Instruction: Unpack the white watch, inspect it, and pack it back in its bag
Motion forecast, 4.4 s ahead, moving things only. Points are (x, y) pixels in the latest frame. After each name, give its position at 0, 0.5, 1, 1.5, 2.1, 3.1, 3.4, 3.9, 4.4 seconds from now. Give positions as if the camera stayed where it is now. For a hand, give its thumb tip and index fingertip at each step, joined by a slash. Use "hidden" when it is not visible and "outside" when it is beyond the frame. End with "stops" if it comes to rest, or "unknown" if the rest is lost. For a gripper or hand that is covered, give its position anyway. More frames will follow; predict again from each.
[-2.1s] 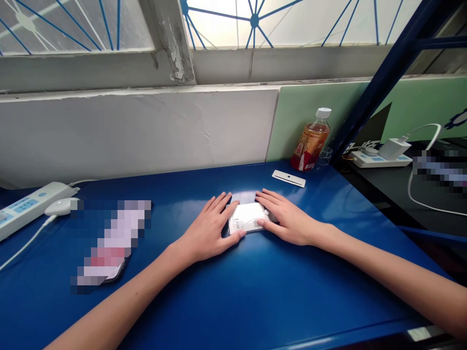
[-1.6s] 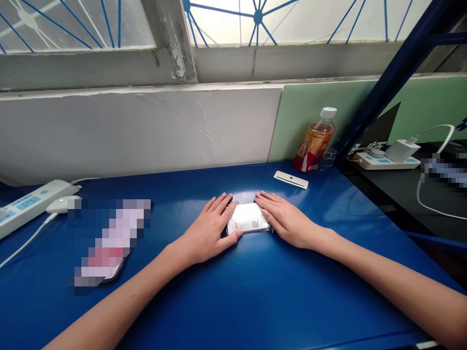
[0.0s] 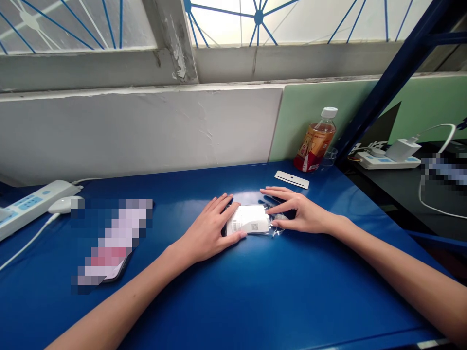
white wristwatch: hidden hidden (273, 210) (275, 211) (281, 206) (283, 203) (281, 205) (281, 209) (294, 206)
clear plastic bag with white label: (250, 219) (250, 218) (248, 216) (250, 215) (251, 214) (239, 194) (239, 194) (241, 195) (249, 217)
left hand: (245, 235)/(241, 205) (245, 233)/(241, 207) (241, 230)/(237, 203) (249, 229)/(245, 196) (252, 227)/(246, 204) (204, 191)/(180, 181) (204, 191)/(182, 181) (231, 221)/(247, 200) (244, 232)/(251, 212)
right hand: (274, 224)/(262, 215) (269, 223)/(260, 215) (286, 215)/(277, 207) (272, 225)/(264, 210) (279, 212)/(275, 204) (285, 206)/(280, 201) (284, 208)/(280, 204) (284, 213)/(278, 209) (291, 198)/(294, 197)

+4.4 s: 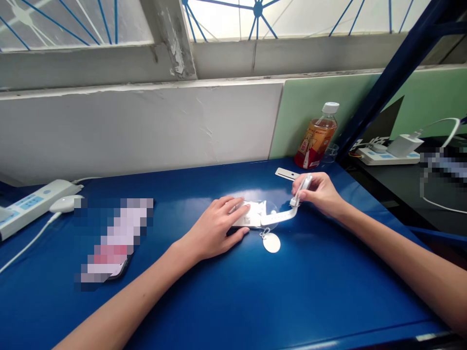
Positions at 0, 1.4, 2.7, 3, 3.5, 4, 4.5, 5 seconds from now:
white wristwatch: (295, 202) (250, 195) (253, 191) stops
clear plastic bag with white label: (250, 214) (231, 208) stops
left hand: (245, 229)/(252, 209) (258, 204)/(272, 217) (257, 204)/(275, 217) (256, 203)/(275, 217) (265, 205)/(271, 208) (263, 205)/(275, 213) stops
right hand: (292, 194)/(295, 194) (246, 166)/(222, 175) (255, 154)/(226, 177) (256, 152)/(226, 176) (250, 154)/(251, 168) (244, 175)/(226, 171) (255, 153)/(226, 165) (258, 149)/(226, 166)

